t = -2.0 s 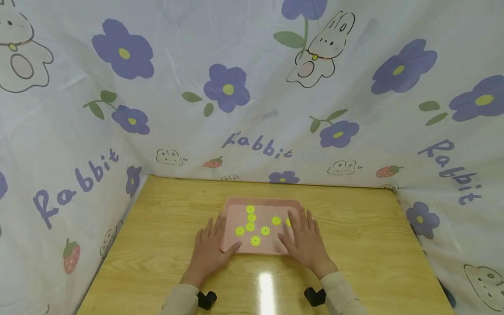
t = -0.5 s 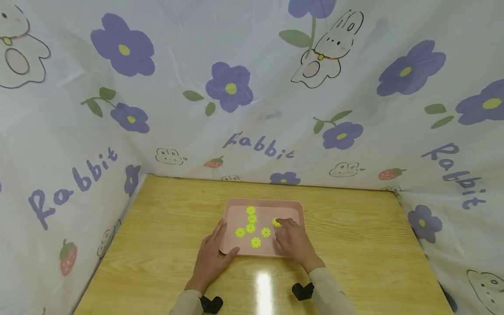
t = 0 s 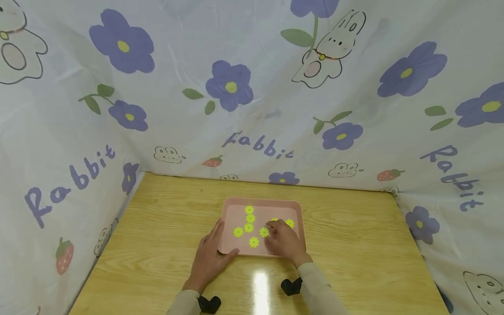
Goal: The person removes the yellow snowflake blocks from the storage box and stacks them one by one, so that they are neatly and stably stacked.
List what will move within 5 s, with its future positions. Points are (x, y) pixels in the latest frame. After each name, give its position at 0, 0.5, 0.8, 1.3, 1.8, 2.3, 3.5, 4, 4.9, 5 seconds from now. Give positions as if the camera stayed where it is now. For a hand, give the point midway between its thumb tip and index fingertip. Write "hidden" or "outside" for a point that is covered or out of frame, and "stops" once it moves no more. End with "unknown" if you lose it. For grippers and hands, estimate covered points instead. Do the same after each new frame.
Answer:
yellow snowflake block: (264, 232) (264, 232) (264, 232) (263, 232) (264, 233) (289, 223) (322, 234) stops
right hand: (259, 229) (256, 230) (256, 230) (255, 231) (255, 232) (279, 223) (313, 232) stops

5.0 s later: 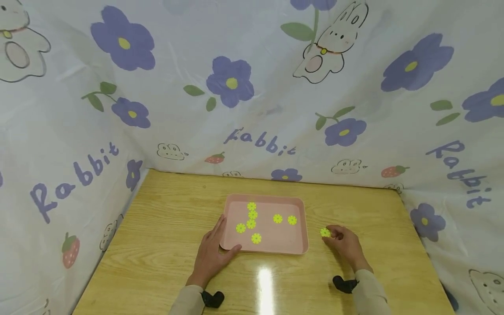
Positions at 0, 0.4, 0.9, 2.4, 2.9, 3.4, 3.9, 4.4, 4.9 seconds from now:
yellow snowflake block: (256, 238) (256, 238) (256, 238) (257, 238) (258, 237) (259, 236) (263, 231) (272, 227) (281, 225)
right hand: (316, 231) (312, 225) (287, 213) (249, 237) (249, 236) (250, 236) (255, 231) (263, 228) (272, 226)

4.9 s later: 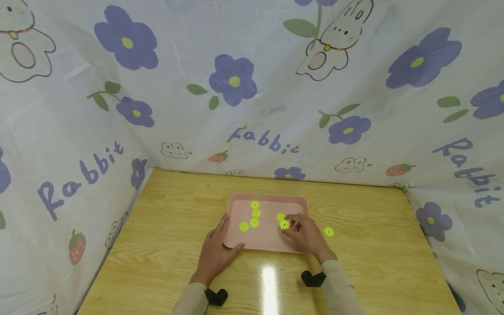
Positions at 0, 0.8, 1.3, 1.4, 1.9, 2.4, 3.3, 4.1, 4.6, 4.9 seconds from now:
yellow snowflake block: (284, 224) (301, 223) (307, 225) (308, 225) (318, 226) (330, 226) (333, 232) stops
right hand: (275, 225) (292, 224) (296, 224) (298, 224) (306, 225) (320, 224) (323, 230) (320, 230) stops

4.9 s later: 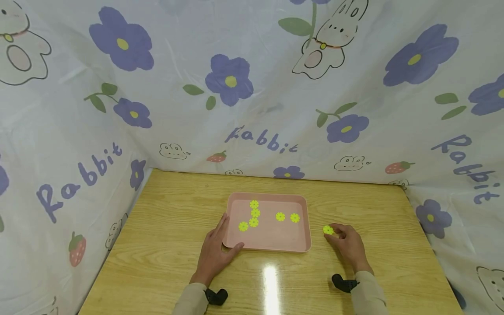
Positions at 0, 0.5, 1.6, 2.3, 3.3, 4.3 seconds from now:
right hand: (318, 229) (319, 229) (320, 227) (321, 224) (292, 215) (275, 214)

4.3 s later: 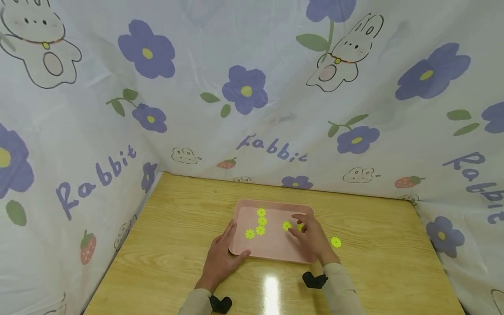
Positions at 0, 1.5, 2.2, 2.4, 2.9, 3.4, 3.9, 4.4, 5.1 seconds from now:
yellow snowflake block: (287, 226) (288, 227) (288, 229) (288, 229) (288, 228) (294, 227) (308, 229) (319, 229) (339, 237)
right hand: (283, 222) (280, 227) (279, 228) (280, 228) (279, 228) (285, 227) (298, 228) (308, 227) (329, 235)

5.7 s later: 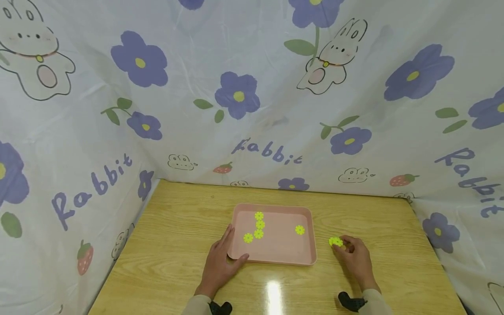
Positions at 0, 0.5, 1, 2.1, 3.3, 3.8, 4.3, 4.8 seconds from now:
right hand: (328, 239) (326, 241) (325, 240) (324, 239) (309, 221) (288, 221) (271, 226) (257, 229)

